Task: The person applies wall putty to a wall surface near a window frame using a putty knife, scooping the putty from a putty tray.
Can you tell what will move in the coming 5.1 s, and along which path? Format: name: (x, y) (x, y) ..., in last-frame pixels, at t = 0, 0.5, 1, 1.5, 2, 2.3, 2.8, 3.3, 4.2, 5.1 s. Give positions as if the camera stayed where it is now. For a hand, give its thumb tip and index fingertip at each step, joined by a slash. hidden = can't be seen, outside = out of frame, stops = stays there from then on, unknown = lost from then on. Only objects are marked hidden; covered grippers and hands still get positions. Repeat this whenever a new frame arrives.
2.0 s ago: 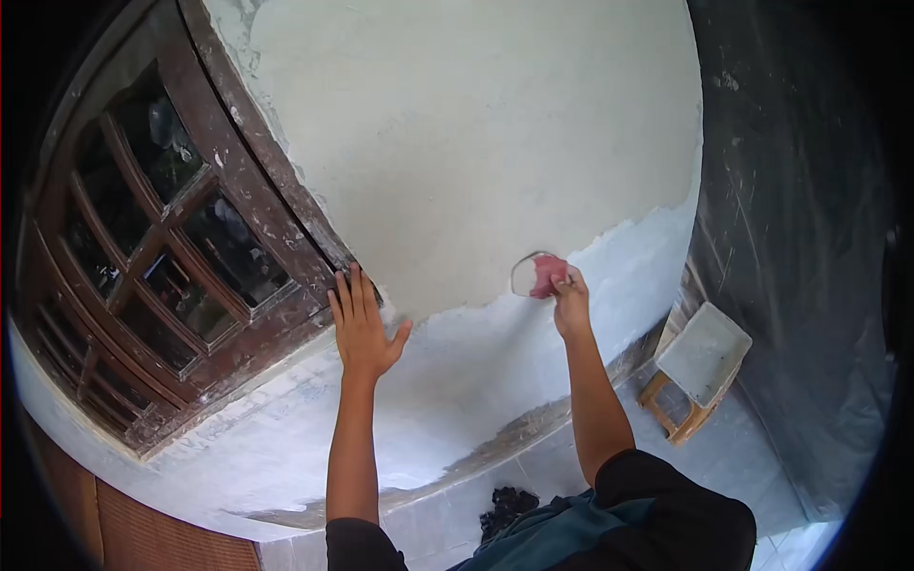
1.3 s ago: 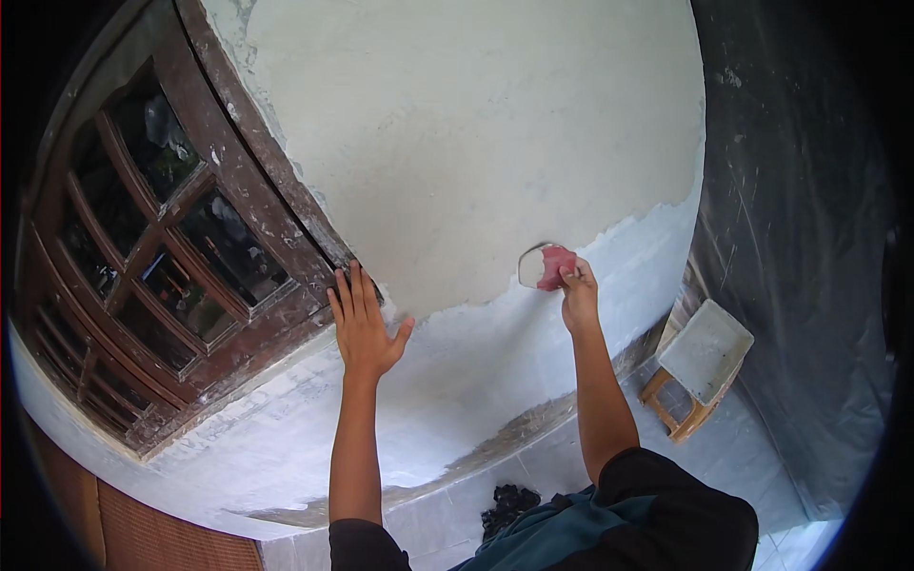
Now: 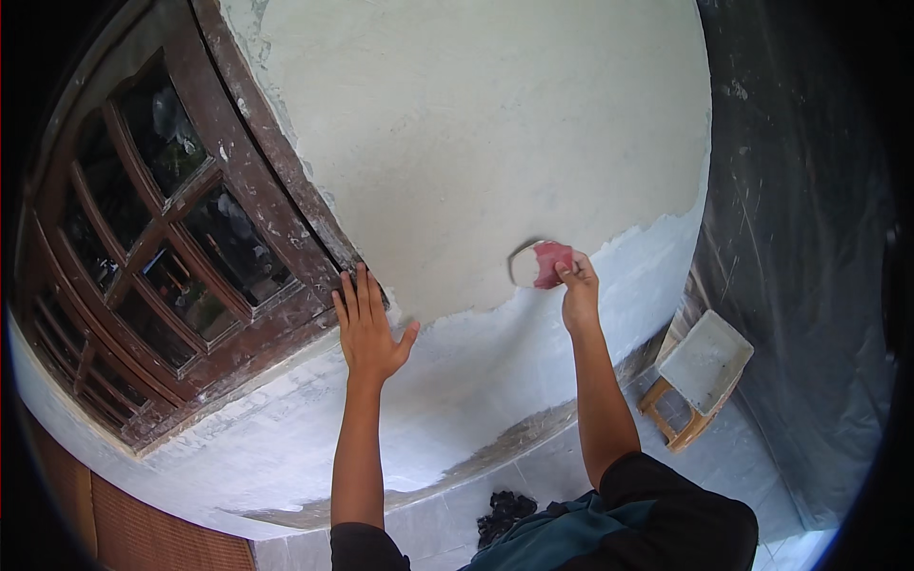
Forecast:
red putty scraper: (543, 266) (542, 257) (528, 286) (552, 275) (530, 284) (550, 279) (576, 308) (572, 354) (674, 395) (729, 380)
right hand: (556, 263)/(556, 250) (552, 255)/(552, 242) (542, 286)/(542, 271) (559, 275)/(559, 263) (543, 282)/(543, 268) (562, 281)/(563, 269) (588, 308)/(589, 297) (584, 353)/(583, 346) (682, 399)/(684, 395) (734, 381)/(737, 378)

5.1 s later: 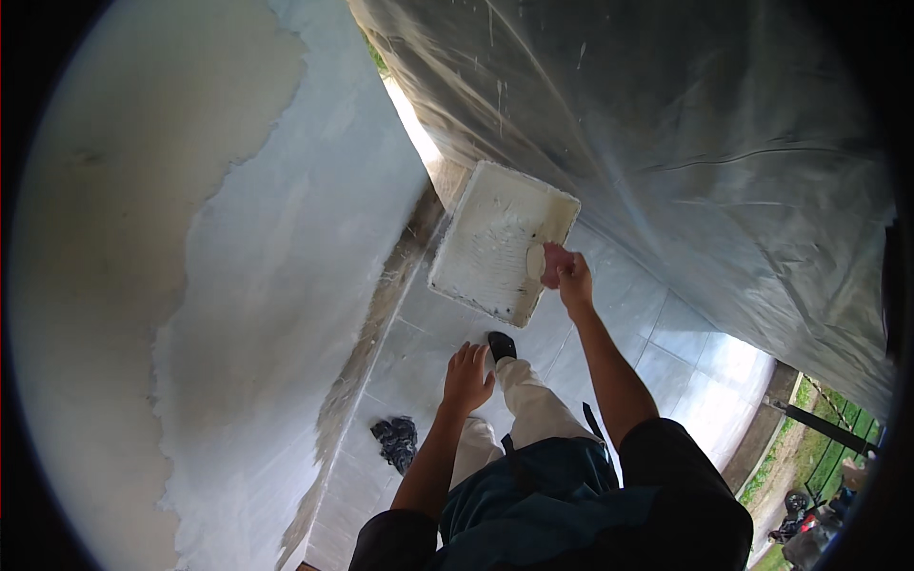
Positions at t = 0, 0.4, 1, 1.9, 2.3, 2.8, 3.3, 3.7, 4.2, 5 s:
red putty scraper: (550, 264) (552, 217) (534, 220) (535, 225) (534, 232) (533, 244) (526, 252) (524, 260) (517, 268) (517, 276)
left hand: (490, 374)/(483, 346) (500, 355)/(493, 328) (498, 355)/(492, 329) unknown
right hand: (559, 266)/(563, 256) (562, 219)/(560, 210) (544, 221)/(537, 215) (543, 220)/(539, 216) (545, 229)/(535, 221) (541, 237)/(533, 225) (533, 247)/(529, 236) (530, 255)/(527, 243) (524, 261)/(520, 250) (521, 270)/(517, 258)

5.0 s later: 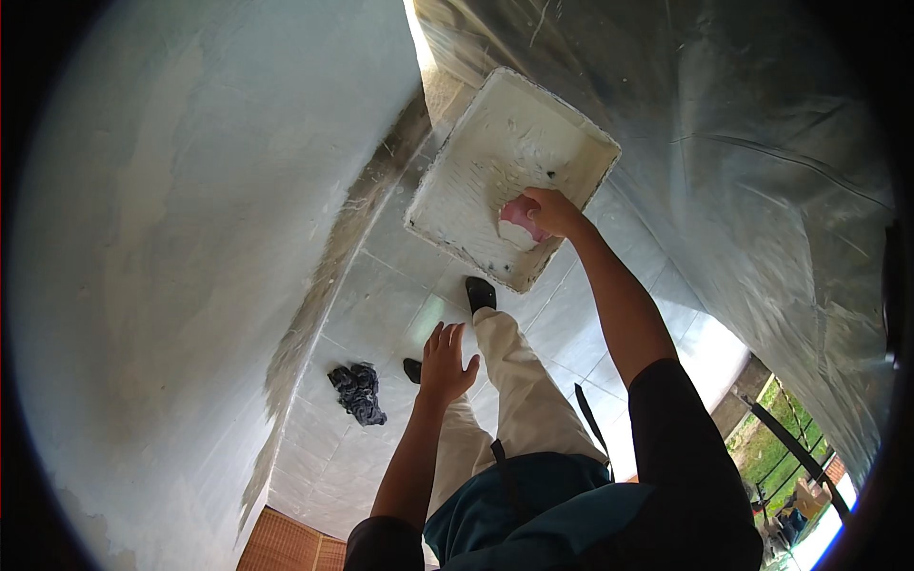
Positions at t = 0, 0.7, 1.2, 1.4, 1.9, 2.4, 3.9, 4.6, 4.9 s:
red putty scraper: (521, 221) (488, 249) (362, 316) (306, 348) (189, 445) (153, 502) (121, 466) (147, 449) (147, 509)
right hand: (529, 214)/(524, 198) (497, 244)/(493, 228) (371, 313)/(356, 291) (311, 349)/(296, 322) (186, 446)/(179, 429) (156, 506)/(154, 494) (148, 469)/(139, 485) (168, 450)/(158, 461) (160, 505)/(153, 519)

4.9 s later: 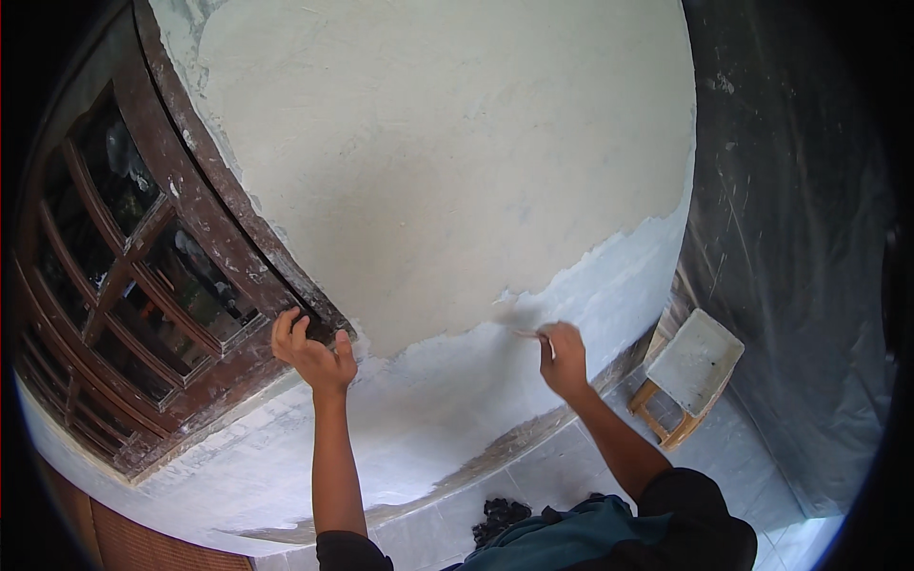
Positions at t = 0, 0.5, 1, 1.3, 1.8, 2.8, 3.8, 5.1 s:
red putty scraper: (528, 334) (530, 281) (511, 285) (526, 279) (518, 284) (526, 261) (532, 261) (546, 283)
left hand: (339, 329)/(305, 315) (349, 327)/(311, 311) (352, 320)/(319, 302) stops
right hand: (546, 338)/(543, 332) (543, 283)/(538, 268) (529, 284)/(523, 272) (538, 278)/(537, 266) (534, 282)/(532, 270) (547, 257)/(534, 249) (545, 260)/(536, 250) (552, 286)/(553, 271)

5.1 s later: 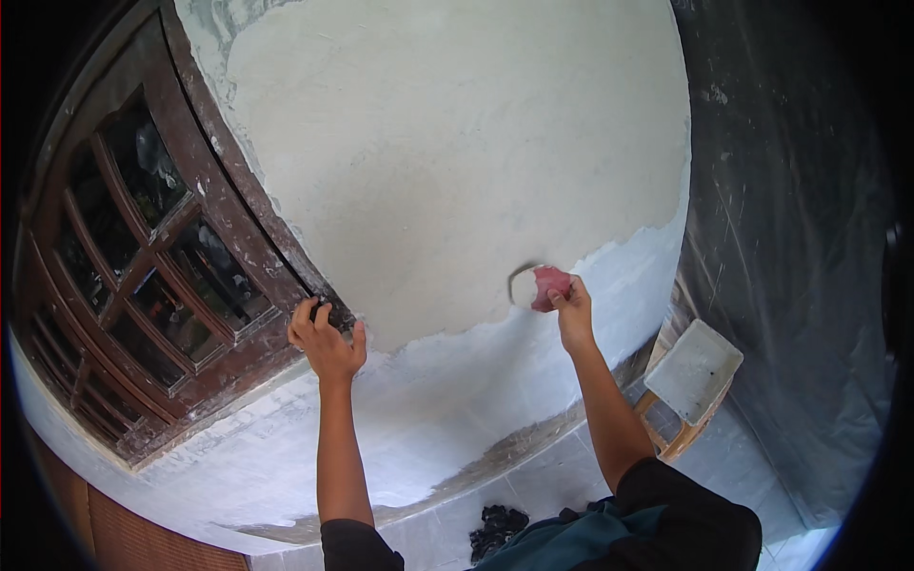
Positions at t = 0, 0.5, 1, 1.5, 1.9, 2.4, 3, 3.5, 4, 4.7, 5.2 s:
red putty scraper: (541, 288) (523, 299) (531, 293) (516, 308) (507, 310) (543, 306) (538, 297) (542, 298) (523, 293) (527, 299) (558, 326)
right hand: (547, 291)/(548, 277) (531, 302)/(535, 288) (537, 295)/(539, 282) (527, 310)/(527, 297) (519, 315)/(517, 301) (548, 309)/(548, 294) (545, 297)/(544, 286) (548, 299)/(550, 286) (535, 298)/(538, 283) (534, 302)/(534, 289) (569, 327)/(569, 317)

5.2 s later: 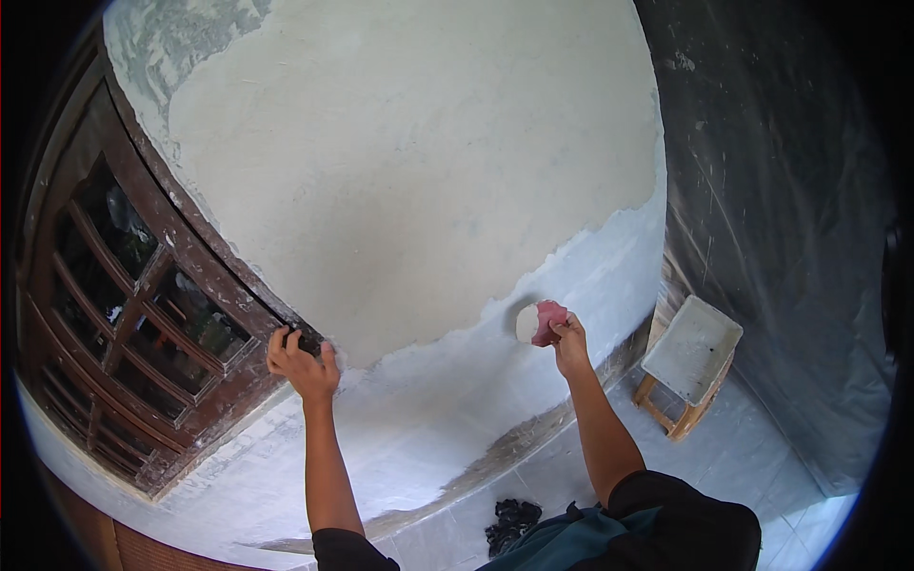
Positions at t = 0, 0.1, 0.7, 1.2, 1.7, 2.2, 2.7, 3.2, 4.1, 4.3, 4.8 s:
red putty scraper: (541, 323) (542, 329) (568, 388) (611, 417) (670, 421) (717, 376) (730, 346) (722, 344) (724, 349) stops
left hand: (325, 341)/(296, 331) (325, 349)/(297, 341) (525, 427)/(518, 411) (580, 470)/(581, 454) (611, 476)/(612, 462) (655, 440)/(652, 421) unknown
right hand: (552, 323)/(551, 312) (553, 328)/(552, 317) (576, 384)/(576, 378) (618, 416)/(617, 412) (678, 420)/(679, 415) (723, 375)/(729, 373) (730, 339)/(736, 341) (722, 340)/(725, 340) stops

